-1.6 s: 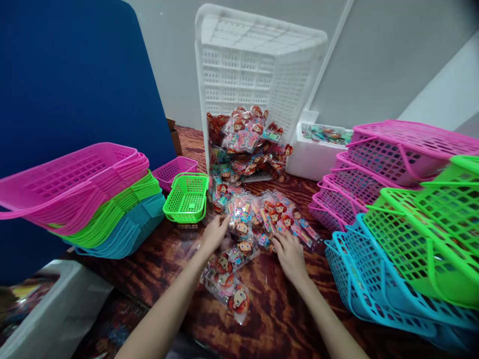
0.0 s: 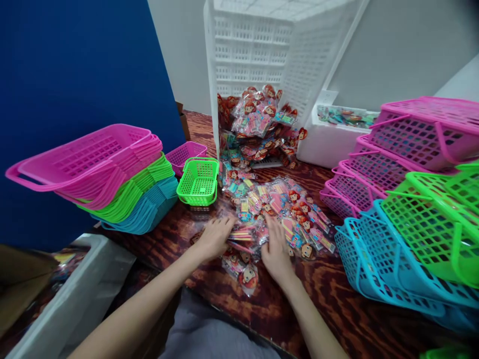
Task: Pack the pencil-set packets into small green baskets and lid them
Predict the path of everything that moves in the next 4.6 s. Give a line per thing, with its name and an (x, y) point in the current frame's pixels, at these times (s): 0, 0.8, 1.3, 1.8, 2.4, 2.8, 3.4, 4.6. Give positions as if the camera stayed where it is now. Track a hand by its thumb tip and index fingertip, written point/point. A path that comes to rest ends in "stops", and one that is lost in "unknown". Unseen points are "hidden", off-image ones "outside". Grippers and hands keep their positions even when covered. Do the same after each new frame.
bunch of pencil-set packets: (241, 244) (240, 243) (247, 259) (239, 271) (278, 287) (275, 297) (272, 310) (268, 329)
left hand: (224, 243)/(238, 223) (228, 246)/(235, 237) (232, 265)/(248, 248) (223, 293)/(210, 245) (263, 290)/(277, 265) (280, 317)/(284, 312) (270, 326)/(275, 328) (261, 339)/(265, 343)
right hand: (270, 244)/(266, 215) (259, 250)/(258, 236) (257, 266)/(251, 245) (251, 282)/(250, 247) (303, 303)/(305, 268) (298, 332)/(286, 320) (300, 335)/(297, 330) (301, 357)/(291, 337)

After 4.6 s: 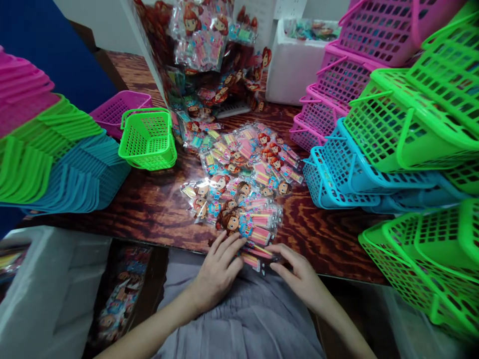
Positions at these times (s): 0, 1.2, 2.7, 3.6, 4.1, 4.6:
left hand: (238, 262)/(242, 263) (238, 260)/(251, 257) (242, 260)/(247, 256) (241, 254)/(254, 243) (240, 253)/(254, 240) (246, 253)/(252, 246)
right hand: (272, 263)/(264, 253) (276, 238)/(264, 234) (264, 251)/(253, 251) (262, 216)/(255, 205) (267, 214)/(263, 206) (265, 225)/(262, 222)

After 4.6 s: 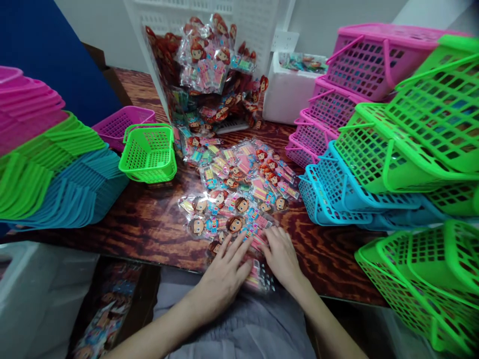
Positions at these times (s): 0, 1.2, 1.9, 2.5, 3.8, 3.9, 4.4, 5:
bunch of pencil-set packets: (249, 271) (247, 270) (236, 268) (228, 269) stops
pink pencil-set packet: hidden hidden (226, 205) (226, 205) (237, 207) (240, 208) (228, 206) (224, 207)
left hand: (244, 272)/(250, 265) (237, 270)/(256, 254) (227, 269)/(240, 251) (227, 270)/(233, 259) (224, 268)/(231, 253) (224, 269)/(231, 253) (225, 268)/(234, 254) (226, 268)/(233, 250)
right hand: (263, 242)/(260, 239) (268, 224)/(268, 220) (242, 207)/(242, 202) (234, 230)/(232, 240) (240, 213)/(248, 208) (244, 215)/(248, 209) (233, 225)/(230, 226) (230, 218)/(237, 221)

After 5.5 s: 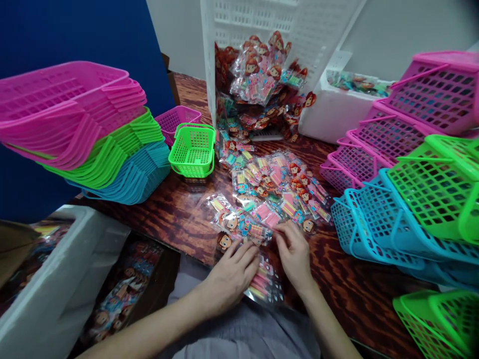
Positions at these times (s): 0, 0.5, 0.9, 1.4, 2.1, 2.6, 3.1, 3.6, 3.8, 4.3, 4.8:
yellow pencil-set packet: (298, 215) (298, 215) (298, 215) (303, 218) (310, 227) stops
left hand: (252, 278)/(260, 261) (248, 274)/(260, 257) (252, 275)/(260, 261) (247, 275)/(258, 263) (245, 281)/(259, 261) (244, 284)/(256, 265) (243, 284)/(259, 263) (247, 281)/(257, 263) (247, 282)/(255, 262) stops
right hand: (276, 234)/(268, 234) (261, 233)/(257, 226) (263, 254)/(254, 258) (275, 218)/(261, 208) (264, 255)/(259, 253) (263, 249)/(259, 255) (271, 218)/(262, 212) (244, 222)/(245, 210) (249, 228)/(244, 220) (256, 197)/(242, 190) (238, 186)/(227, 182)

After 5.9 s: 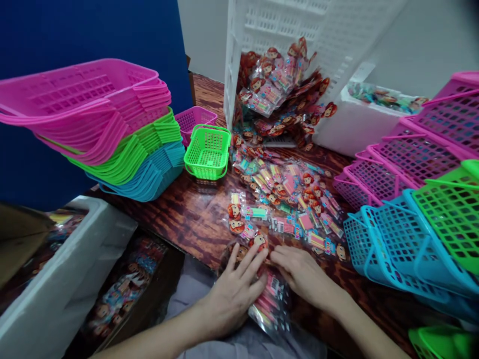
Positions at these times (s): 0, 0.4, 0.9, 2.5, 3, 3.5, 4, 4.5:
small green basket: (208, 153) (208, 153) (208, 153) (206, 153) (282, 217) (386, 331) (401, 343) (401, 343)
bunch of pencil-set packets: (262, 291) (262, 292) (264, 291) hidden hidden hidden (374, 313) (379, 316)
right hand: (275, 265)/(270, 273) (257, 213)/(253, 205) (271, 266)/(264, 267) (222, 161)/(222, 154) (309, 227)/(304, 206) (428, 349)/(404, 307) (429, 330)/(384, 285) (397, 319)/(365, 281)

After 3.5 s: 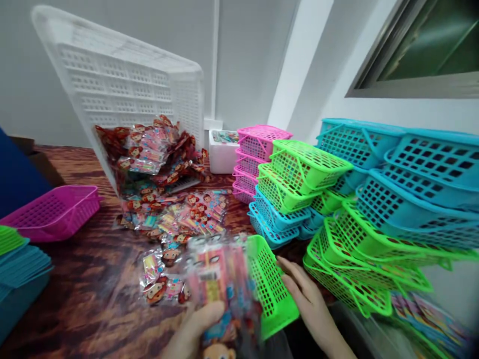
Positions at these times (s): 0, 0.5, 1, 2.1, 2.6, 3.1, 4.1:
small green basket: (266, 284) (258, 287) (258, 287) (258, 287) (264, 275) (263, 274) (258, 272)
bunch of pencil-set packets: hidden (258, 278) (265, 276) (261, 281) (263, 275) (262, 276) (259, 268)
right hand: (284, 275)/(277, 258) (273, 265)/(261, 254) (266, 271)/(259, 258) (259, 281)/(255, 252) (263, 278)/(258, 253) (258, 275)/(253, 259) (260, 252)/(259, 245)

